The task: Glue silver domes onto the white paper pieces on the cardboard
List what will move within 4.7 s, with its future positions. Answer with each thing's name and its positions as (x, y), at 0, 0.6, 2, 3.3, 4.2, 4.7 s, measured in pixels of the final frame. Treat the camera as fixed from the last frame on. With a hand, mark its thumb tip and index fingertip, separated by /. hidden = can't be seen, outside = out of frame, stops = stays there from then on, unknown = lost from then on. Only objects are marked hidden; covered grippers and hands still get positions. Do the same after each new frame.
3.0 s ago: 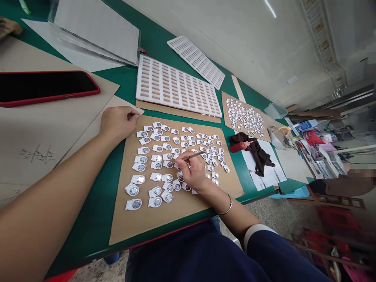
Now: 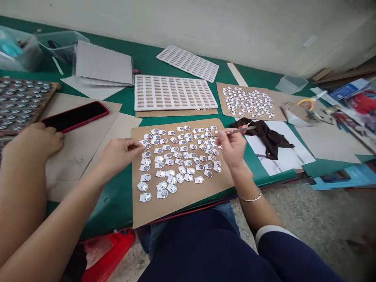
metal tweezers: (236, 131) (274, 150) stops
left hand: (147, 146)/(144, 149) (168, 158)/(159, 159) (167, 175)/(174, 170) (175, 186)/(179, 186) (180, 182)/(186, 183) (178, 177)/(187, 172)
right hand: (220, 132)/(219, 135) (263, 145)/(263, 148) (262, 150)/(260, 151) stops

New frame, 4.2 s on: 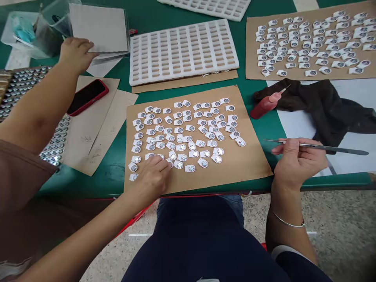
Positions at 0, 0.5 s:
left hand: (163, 169)/(172, 170) (158, 164)/(171, 160)

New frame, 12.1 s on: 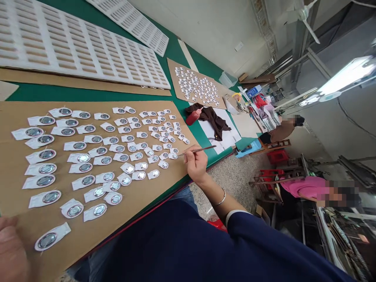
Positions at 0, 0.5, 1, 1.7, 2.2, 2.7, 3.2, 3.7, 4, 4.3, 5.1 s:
metal tweezers: (197, 150) (192, 150) (197, 150) (184, 159) (54, 239) (37, 249) (84, 208) (51, 183) (49, 187) (56, 180) (56, 179)
white paper piece with silver dome: (52, 237) (52, 237) (52, 237) (52, 237) (50, 248) stops
right hand: (187, 153)/(184, 156) (183, 152)/(182, 154) (184, 153)/(182, 158) (167, 160)/(166, 159) (24, 264)/(8, 279) (4, 277)/outside (46, 232)/(42, 239) (19, 205)/(24, 203) (22, 206)/(19, 209) (27, 198)/(28, 200) (29, 196)/(32, 201)

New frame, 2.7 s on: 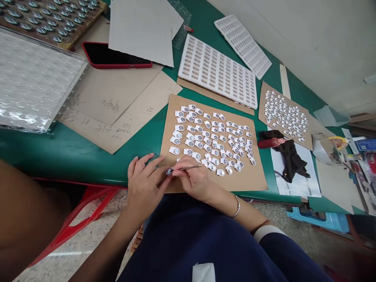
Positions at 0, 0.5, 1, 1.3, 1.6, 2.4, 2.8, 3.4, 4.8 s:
metal tweezers: (186, 168) (205, 163) (194, 141) (193, 143) (197, 141) (195, 140) (193, 137) (192, 130) (192, 124)
left hand: (169, 173)/(168, 168) (170, 173)/(168, 165) (172, 152)/(172, 144) (170, 152)/(171, 146) (172, 152)/(171, 145) (174, 150)/(173, 146) (173, 151)/(173, 147) (174, 152)/(175, 143) (177, 146)/(175, 136)
right hand: (175, 171)/(172, 174) (191, 163)/(188, 166) (184, 144)/(182, 144) (183, 145)/(181, 146) (186, 143)/(184, 144) (184, 142)/(183, 145) (184, 140)/(183, 143) (182, 133)/(181, 135) (185, 126)/(183, 129)

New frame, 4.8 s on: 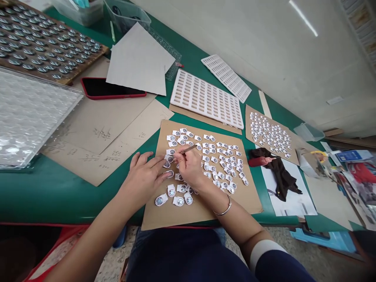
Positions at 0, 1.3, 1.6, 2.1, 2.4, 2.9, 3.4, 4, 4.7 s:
metal tweezers: (184, 150) (184, 144) (189, 139) (189, 128) (185, 125) (183, 127) (182, 125) (191, 120) (194, 119)
left hand: (169, 172)/(168, 161) (165, 149)/(169, 150) (166, 147)/(169, 149) (167, 137)/(167, 136) (168, 136)/(169, 134) (168, 137)/(169, 136) (167, 137)/(168, 136) (169, 138)/(171, 132) (171, 139)/(172, 133)
right hand: (177, 152)/(176, 155) (178, 144)/(177, 148) (182, 140)/(182, 142) (180, 130)/(180, 132) (179, 127)/(178, 129) (177, 128)/(176, 131) (176, 127)/(176, 131) (183, 122)/(182, 125) (185, 121)/(184, 124)

